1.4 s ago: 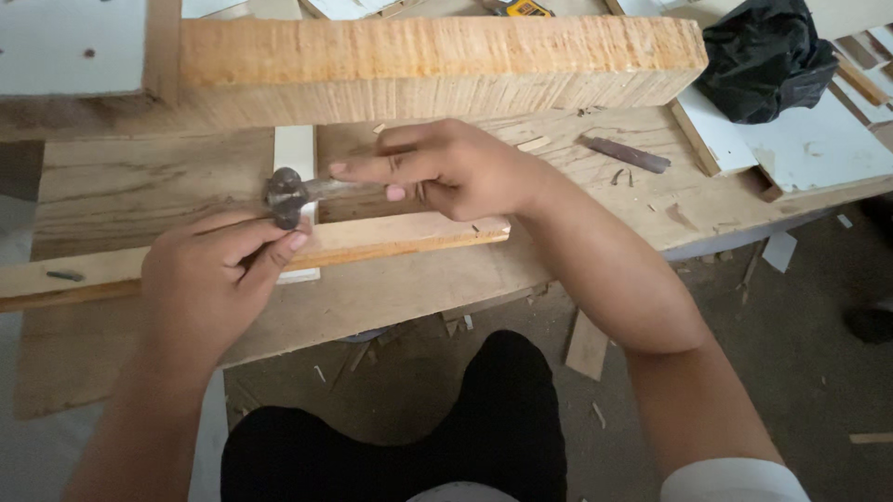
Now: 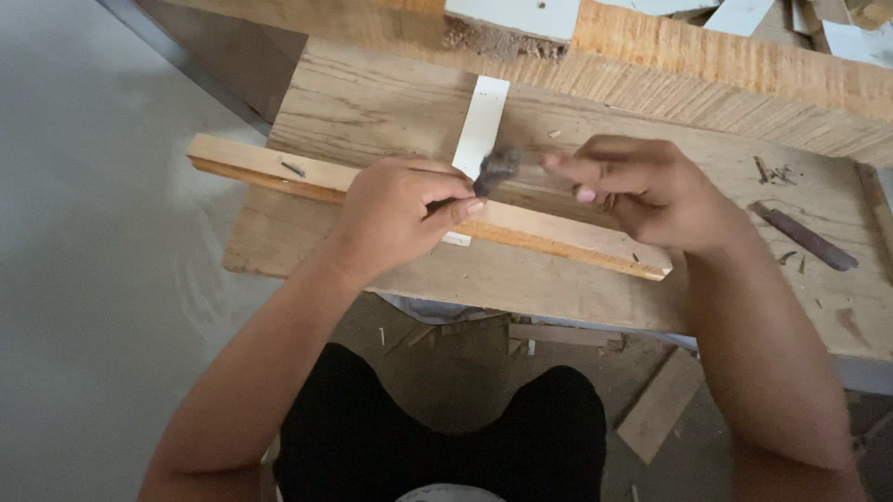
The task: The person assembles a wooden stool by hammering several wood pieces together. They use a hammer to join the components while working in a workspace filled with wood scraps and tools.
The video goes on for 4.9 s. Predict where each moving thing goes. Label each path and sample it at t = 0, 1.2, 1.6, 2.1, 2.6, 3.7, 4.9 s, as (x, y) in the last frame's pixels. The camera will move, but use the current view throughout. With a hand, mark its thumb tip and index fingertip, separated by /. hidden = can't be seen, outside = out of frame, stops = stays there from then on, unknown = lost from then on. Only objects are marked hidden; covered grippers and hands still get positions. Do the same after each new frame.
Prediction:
hammer with wooden handle: (541, 170) (551, 150) (580, 122) (566, 139) (553, 148) (592, 133) (560, 157)
left hand: (482, 209)/(476, 206) (482, 203)/(478, 196) (483, 202)/(480, 197) (484, 201)/(480, 200) (485, 236)/(482, 201) (485, 203)/(479, 202) (483, 209)/(480, 210)
right hand: (590, 184)/(561, 176) (572, 185)/(552, 140) (598, 181)/(577, 156) (584, 181)/(566, 150) (579, 180)/(561, 143) (606, 179)/(589, 144) (599, 189)/(571, 163)

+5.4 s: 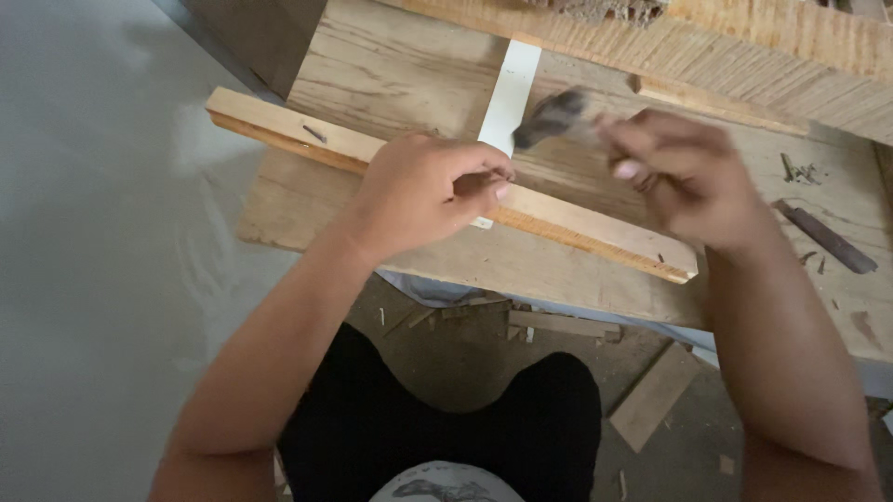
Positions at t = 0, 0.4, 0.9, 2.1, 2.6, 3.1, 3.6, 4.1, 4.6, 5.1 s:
hammer with wooden handle: (593, 125) (642, 99) (626, 110) (581, 138) (588, 127) (569, 155) (586, 122) (574, 131) (577, 140) (601, 126)
left hand: (508, 189)/(506, 178) (505, 189)/(499, 187) (500, 190)/(497, 189) (501, 227)/(496, 183) (500, 221)/(491, 181) (495, 221)/(489, 190) (499, 178)/(496, 170) (517, 190)/(510, 180) (523, 189)/(502, 184) (506, 178)/(505, 168)
right hand: (618, 173)/(606, 140) (643, 166)/(627, 129) (623, 164)/(620, 119) (602, 172)/(588, 135) (605, 164)/(599, 112) (614, 188)/(598, 162) (599, 157)/(593, 106) (594, 169)/(584, 118) (609, 180)/(589, 144) (619, 161)/(612, 112)

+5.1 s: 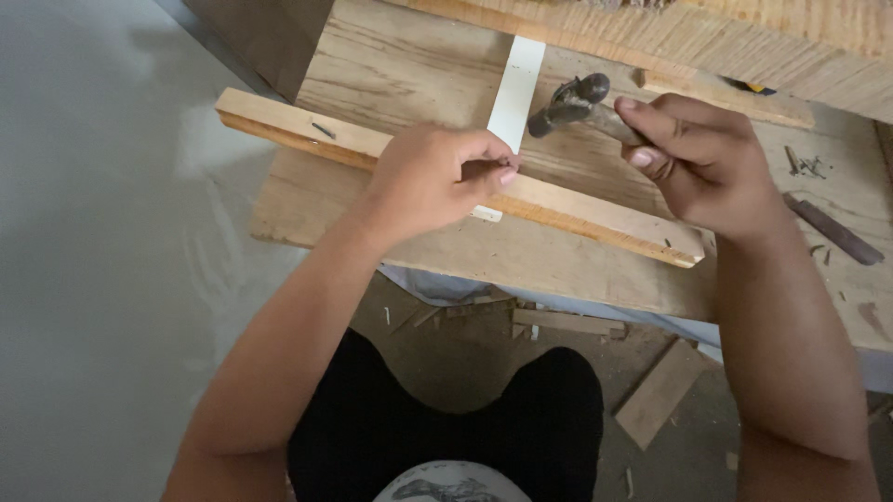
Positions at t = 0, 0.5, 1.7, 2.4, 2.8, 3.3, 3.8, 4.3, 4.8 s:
hammer with wooden handle: (608, 121) (613, 113) (580, 140) (590, 123) (564, 107) (557, 132) (603, 145) stops
long narrow wood strip: (458, 179) (464, 180) (461, 180) (467, 182) (451, 171) (465, 179) (451, 177) (480, 186) (424, 190)
left hand: (515, 173)/(513, 164) (518, 179)/(512, 170) (512, 200)/(503, 183) (514, 185)/(512, 174) (506, 182)/(501, 163) (496, 166)/(486, 152) (484, 171)/(468, 151) (497, 177)/(490, 162) (428, 175)/(431, 174)
right hand: (627, 155)/(619, 106) (630, 160)/(614, 123) (613, 178)/(598, 138) (598, 180)/(580, 133) (608, 151)/(599, 95) (588, 161)/(576, 118) (525, 176)/(517, 161) (839, 157)/(841, 147) (833, 178)/(824, 159)

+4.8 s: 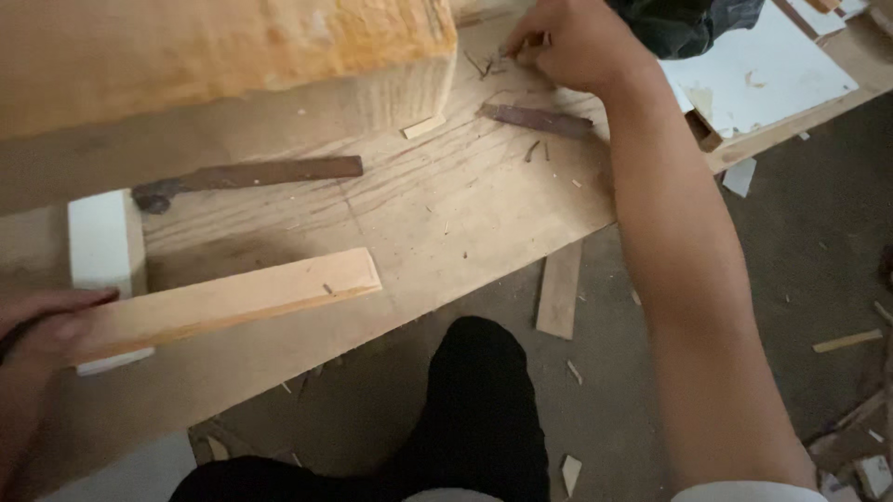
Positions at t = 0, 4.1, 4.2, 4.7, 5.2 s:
long narrow wood strip: (98, 332) (82, 334) (67, 326) outside outside
left hand: (80, 319)/(102, 302) (79, 297)/(91, 272) (66, 299)/(79, 276) (7, 351)/outside (61, 350)/(24, 347)
right hand: (529, 58)/(511, 43) outside outside (163, 291)/(158, 284) (53, 321)/(64, 309)

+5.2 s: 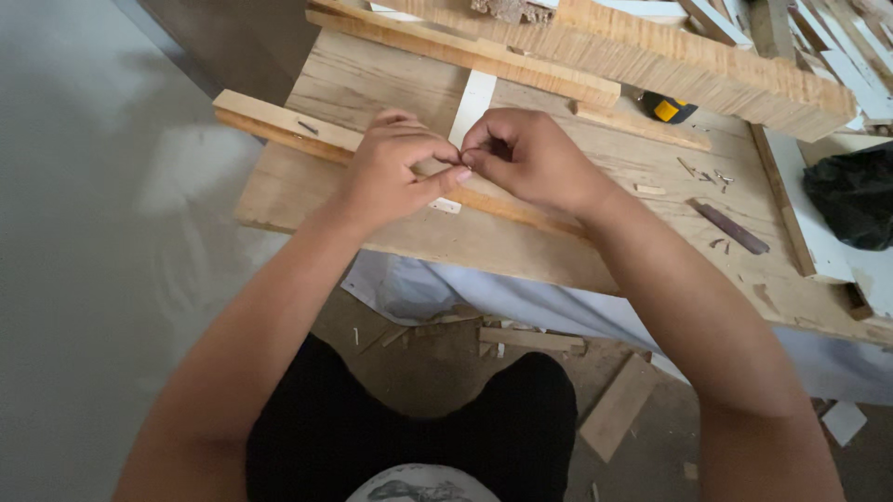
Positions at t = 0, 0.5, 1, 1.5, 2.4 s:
long narrow wood strip: (412, 167) (411, 167) (414, 165) (431, 171) (405, 184)
left hand: (468, 173)/(453, 163) (464, 175)/(451, 173) (462, 175)/(456, 156) (443, 170)/(437, 167) (406, 224)/(406, 195)
right hand: (470, 159)/(473, 158) (477, 167)/(476, 165) (635, 147)/(639, 139) (766, 205)/(772, 197) (756, 233)/(776, 219)

